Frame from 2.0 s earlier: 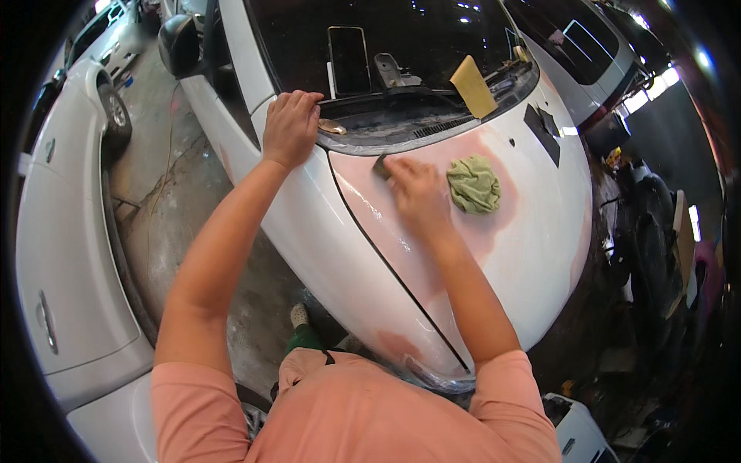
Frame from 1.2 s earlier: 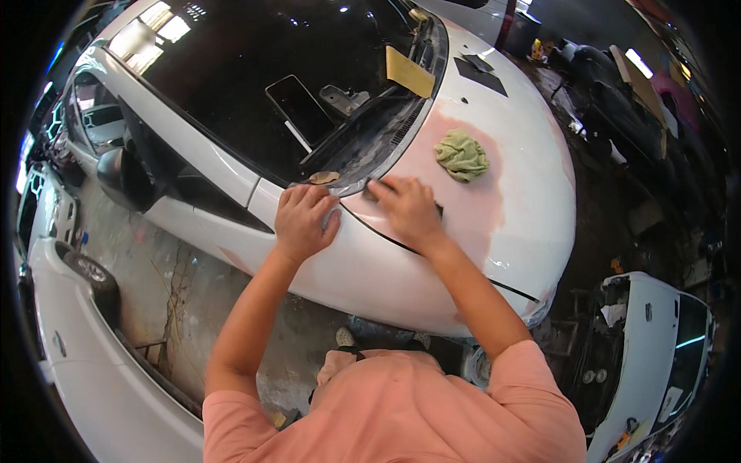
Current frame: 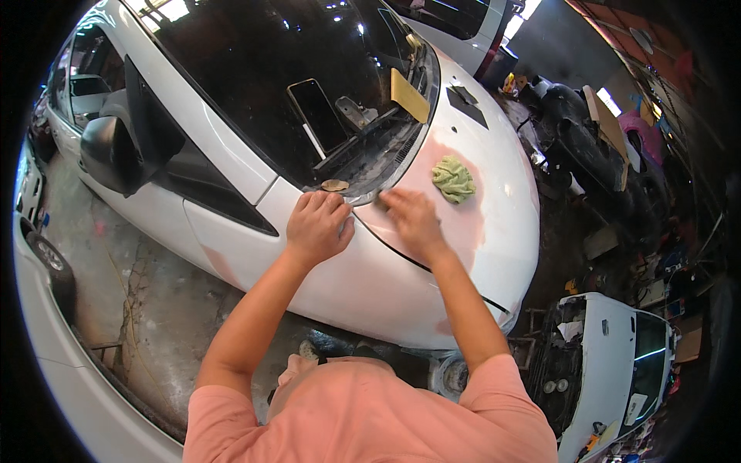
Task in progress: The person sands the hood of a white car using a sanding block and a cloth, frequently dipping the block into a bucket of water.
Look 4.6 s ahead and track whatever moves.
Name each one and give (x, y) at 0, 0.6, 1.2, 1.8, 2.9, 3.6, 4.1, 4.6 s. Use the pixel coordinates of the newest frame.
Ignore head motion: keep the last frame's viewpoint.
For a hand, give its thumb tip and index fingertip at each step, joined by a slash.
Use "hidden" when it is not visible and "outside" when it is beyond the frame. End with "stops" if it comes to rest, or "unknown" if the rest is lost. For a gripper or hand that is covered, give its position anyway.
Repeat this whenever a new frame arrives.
black sanding block: (388, 204) (399, 200) (413, 190) (418, 222) (370, 205) (407, 210) (427, 148) (385, 172)
left hand: (347, 219)/(347, 209) (351, 220)/(350, 211) (351, 220)/(350, 211) (345, 221)/(350, 211) (330, 208)/(332, 202) (335, 205)/(337, 200) (431, 160)/(424, 158) (393, 163)/(381, 150)
right hand: (390, 215)/(384, 196) (403, 210)/(397, 193) (414, 203)/(408, 189) (423, 235)/(415, 220) (382, 220)/(369, 203) (415, 221)/(407, 205) (425, 151)/(429, 143) (434, 165)/(447, 147)

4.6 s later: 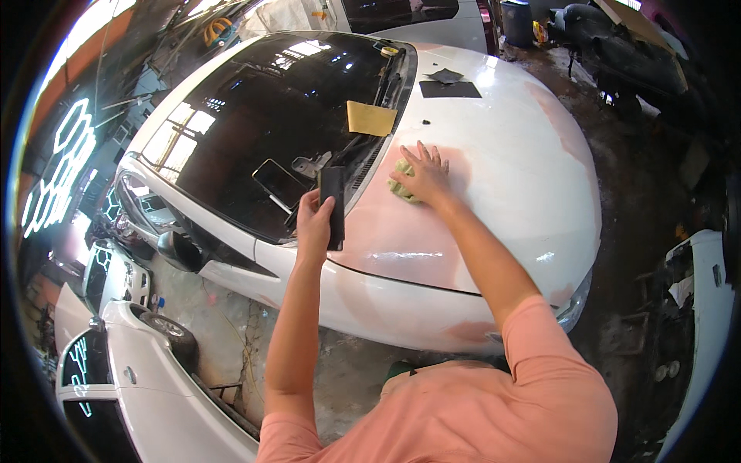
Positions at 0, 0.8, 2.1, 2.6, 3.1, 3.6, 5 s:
black sanding block: (332, 206) (382, 219) (441, 236) (453, 232) (451, 230) (466, 233) (449, 206)
crumpled green cloth: (406, 181) (504, 210) (525, 226) stops
left hand: (331, 197)/(325, 190) (376, 230)/(382, 216) (425, 248)/(435, 235) (440, 246)/(447, 231) (434, 242)/(446, 230) (451, 243)/(461, 233) (435, 217)/(444, 205)
right hand: (391, 175)/(404, 149) (490, 206)/(500, 199) (516, 217)/(529, 210) (514, 216)/(527, 209) stops

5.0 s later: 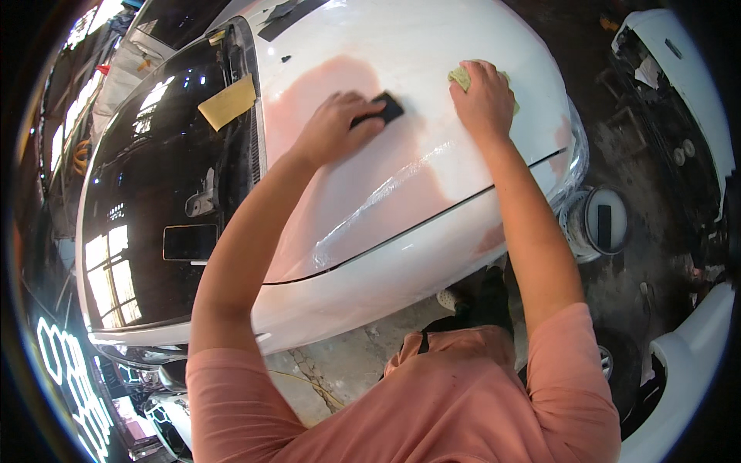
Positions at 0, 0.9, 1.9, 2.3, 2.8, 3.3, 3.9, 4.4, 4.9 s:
black sanding block: (380, 112) (387, 109) (386, 106) (367, 138) (381, 132) (381, 122) (424, 109) (420, 131) (395, 163)
left hand: (372, 136)/(373, 117) (382, 130)/(382, 109) (381, 122)/(384, 106) (365, 153)/(369, 132) (378, 148)/(382, 127) (377, 138)/(381, 118) (417, 131)/(421, 112) (405, 153)/(413, 133) (386, 181)/(394, 159)

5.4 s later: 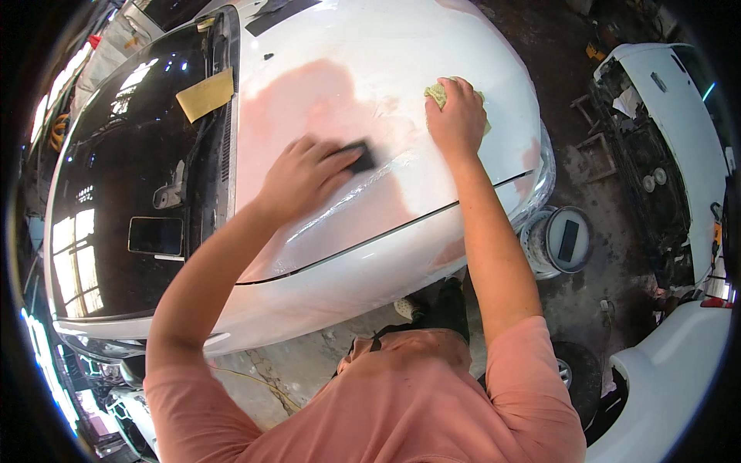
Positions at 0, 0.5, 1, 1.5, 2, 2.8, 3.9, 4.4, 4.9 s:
black sanding block: (352, 159) (331, 176) (314, 194) (306, 205) (323, 200) (305, 170) (315, 323) (359, 383) (436, 404)
crumpled green cloth: (447, 98) (449, 100) (450, 99) (448, 99) (449, 98) (411, 118) (417, 83) (445, 81) (445, 81)
left hand: (342, 175)/(351, 154) (325, 189)/(333, 165) (311, 204)/(318, 180) (309, 216)/(316, 191) (317, 215)/(323, 192) (297, 162)/(289, 145) (303, 322)/(291, 307) (351, 385)/(347, 380) (425, 407)/(424, 406)
right hand: (430, 99)/(440, 82) (431, 99)/(441, 81) (432, 99)/(443, 80) (431, 100)/(442, 80) (432, 99)/(442, 81) (404, 107)/(393, 94) (412, 93)/(410, 76) (339, 230)/(289, 209) (280, 287)/(232, 273)

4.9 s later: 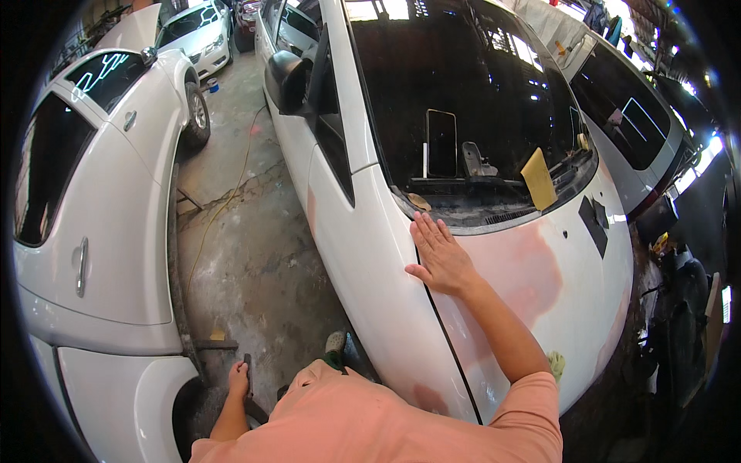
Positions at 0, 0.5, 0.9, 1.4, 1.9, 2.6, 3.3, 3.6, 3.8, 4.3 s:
black sanding block: (248, 373) (261, 374) (263, 380) (270, 361) (455, 348) (547, 397) stops
left hand: (246, 363)/(244, 361) (259, 364)/(258, 361) (262, 369)/(260, 367) (272, 349)/(271, 346) (460, 348)/(471, 314) (498, 265)/(502, 231) (461, 261)/(479, 234) (426, 266)/(449, 236) (407, 269)/(432, 237) (450, 262)/(450, 218)
right hand: (406, 268)/(416, 223) (428, 269)/(445, 231) (457, 285)/(479, 252) (474, 330)/(501, 300) (470, 366)/(487, 344) (539, 397)/(534, 390) stops

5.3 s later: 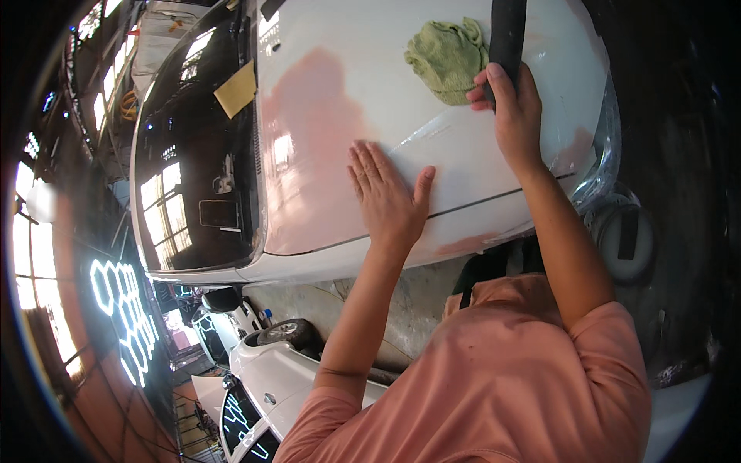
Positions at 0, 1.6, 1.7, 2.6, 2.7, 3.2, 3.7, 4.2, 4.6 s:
black sanding block: (506, 41) (497, 65) (497, 66) (474, 164) (467, 194) (434, 236) (510, 154) (613, 148) (333, 185)
crumpled green cloth: (448, 60) (448, 60) (448, 60) (448, 60) (448, 60) (448, 60) (448, 60) (459, 60) (293, 168)
left hand: (424, 170)/(365, 146) (482, 214)/(429, 161) (487, 215)/(436, 162) (443, 189)/(448, 144) (440, 206)/(459, 161) (428, 261)/(431, 211) (489, 163)/(476, 113) (493, 74)/(474, 57) (297, 157)/(299, 135)
right hand: (489, 64)/(484, 66) (487, 69)/(481, 74) (486, 69)/(481, 74) (498, 175)/(470, 182) (497, 202)/(468, 218) (465, 230)/(443, 249) (511, 185)/(509, 131) (608, 167)/(608, 135) (356, 189)/(332, 178)

